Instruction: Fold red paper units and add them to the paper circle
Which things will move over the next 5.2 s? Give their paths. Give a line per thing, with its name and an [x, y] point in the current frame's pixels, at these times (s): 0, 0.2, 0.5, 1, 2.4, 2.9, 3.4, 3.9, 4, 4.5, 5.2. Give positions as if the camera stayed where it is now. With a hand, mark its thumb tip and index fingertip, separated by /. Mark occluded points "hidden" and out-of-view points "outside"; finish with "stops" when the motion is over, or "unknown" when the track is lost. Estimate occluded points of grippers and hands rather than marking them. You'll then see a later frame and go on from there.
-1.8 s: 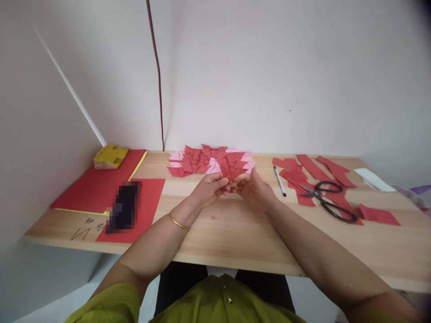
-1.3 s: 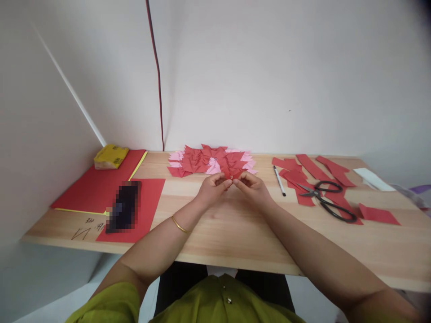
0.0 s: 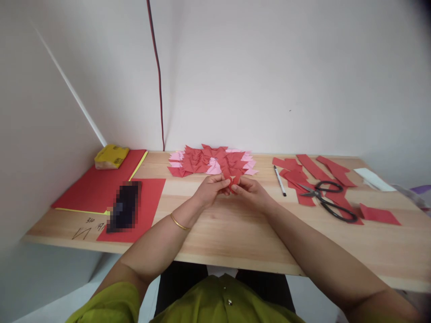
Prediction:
left hand: [232, 181]/[229, 186] [232, 181]/[228, 184] [215, 168]/[214, 172] [230, 180]/[225, 183] [234, 186]/[234, 182] [232, 182]/[232, 183] [230, 182]/[232, 183] [230, 179]/[229, 185] [229, 178]/[229, 184] [231, 182]/[230, 190] [232, 187]/[232, 192]
right hand: [234, 187]/[233, 193] [231, 187]/[228, 189] [231, 186]/[232, 190] [232, 183]/[236, 187] [234, 182]/[239, 183] [233, 184]/[235, 182] [233, 184]/[234, 184] [234, 184]/[233, 183] [235, 181]/[233, 180] [232, 182]/[234, 188] [236, 189]/[236, 190]

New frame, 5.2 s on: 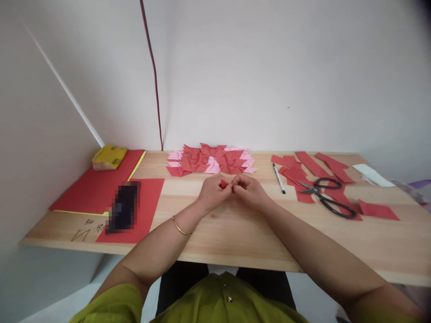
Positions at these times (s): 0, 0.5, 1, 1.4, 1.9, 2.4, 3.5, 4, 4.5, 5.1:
small folded red paper unit: [224, 184] [227, 183] [227, 187] [230, 187] [231, 186] [233, 186] [231, 185] [230, 187] [227, 181] [225, 182]
left hand: [231, 186]/[231, 191] [226, 177]/[223, 181] [229, 181]/[228, 182] [229, 183]/[229, 184] [229, 184]/[229, 187] [231, 183]/[231, 187] [231, 184]/[234, 186] [231, 184]/[231, 188] [233, 180]/[232, 177] [232, 183]/[235, 181]
right hand: [235, 187]/[235, 189] [231, 187]/[231, 180] [232, 186]/[232, 185] [233, 182]/[235, 184] [234, 183]/[235, 184] [233, 181]/[236, 184] [232, 183]/[233, 185] [231, 185]/[233, 186] [234, 178]/[237, 180] [234, 183]/[236, 181]

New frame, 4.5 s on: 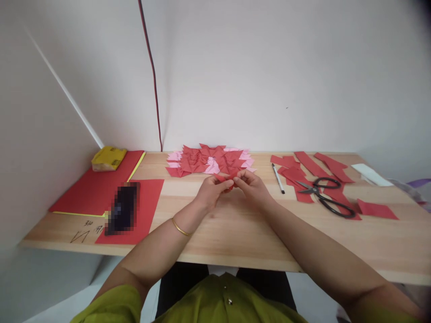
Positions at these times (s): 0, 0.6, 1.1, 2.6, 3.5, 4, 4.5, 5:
left hand: [232, 181]/[231, 178] [231, 183]/[235, 182] [230, 180]/[231, 183] [231, 183]/[230, 187] [227, 176]/[229, 177] [231, 181]/[230, 182] stops
right hand: [234, 179]/[237, 181] [233, 184]/[236, 182] [234, 183]/[233, 183] [232, 185]/[234, 187] [233, 181]/[235, 185] [230, 185]/[232, 186] stops

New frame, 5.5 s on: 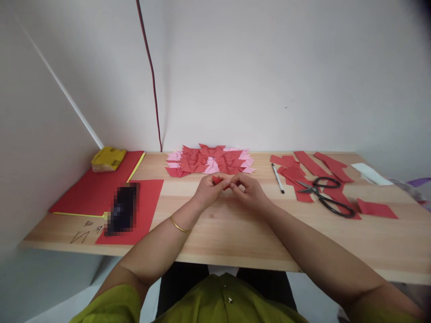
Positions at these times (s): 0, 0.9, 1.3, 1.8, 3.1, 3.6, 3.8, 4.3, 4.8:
small folded red paper unit: [218, 180] [223, 176] [225, 178] [227, 180] [230, 177] [228, 180] [228, 180] [229, 183] [230, 184]
right hand: [232, 185]/[234, 188] [232, 182]/[234, 185] [231, 182]/[232, 184] [234, 178]/[233, 186] [231, 181]/[235, 184] [239, 171]/[232, 178] [232, 179]/[231, 179] stops

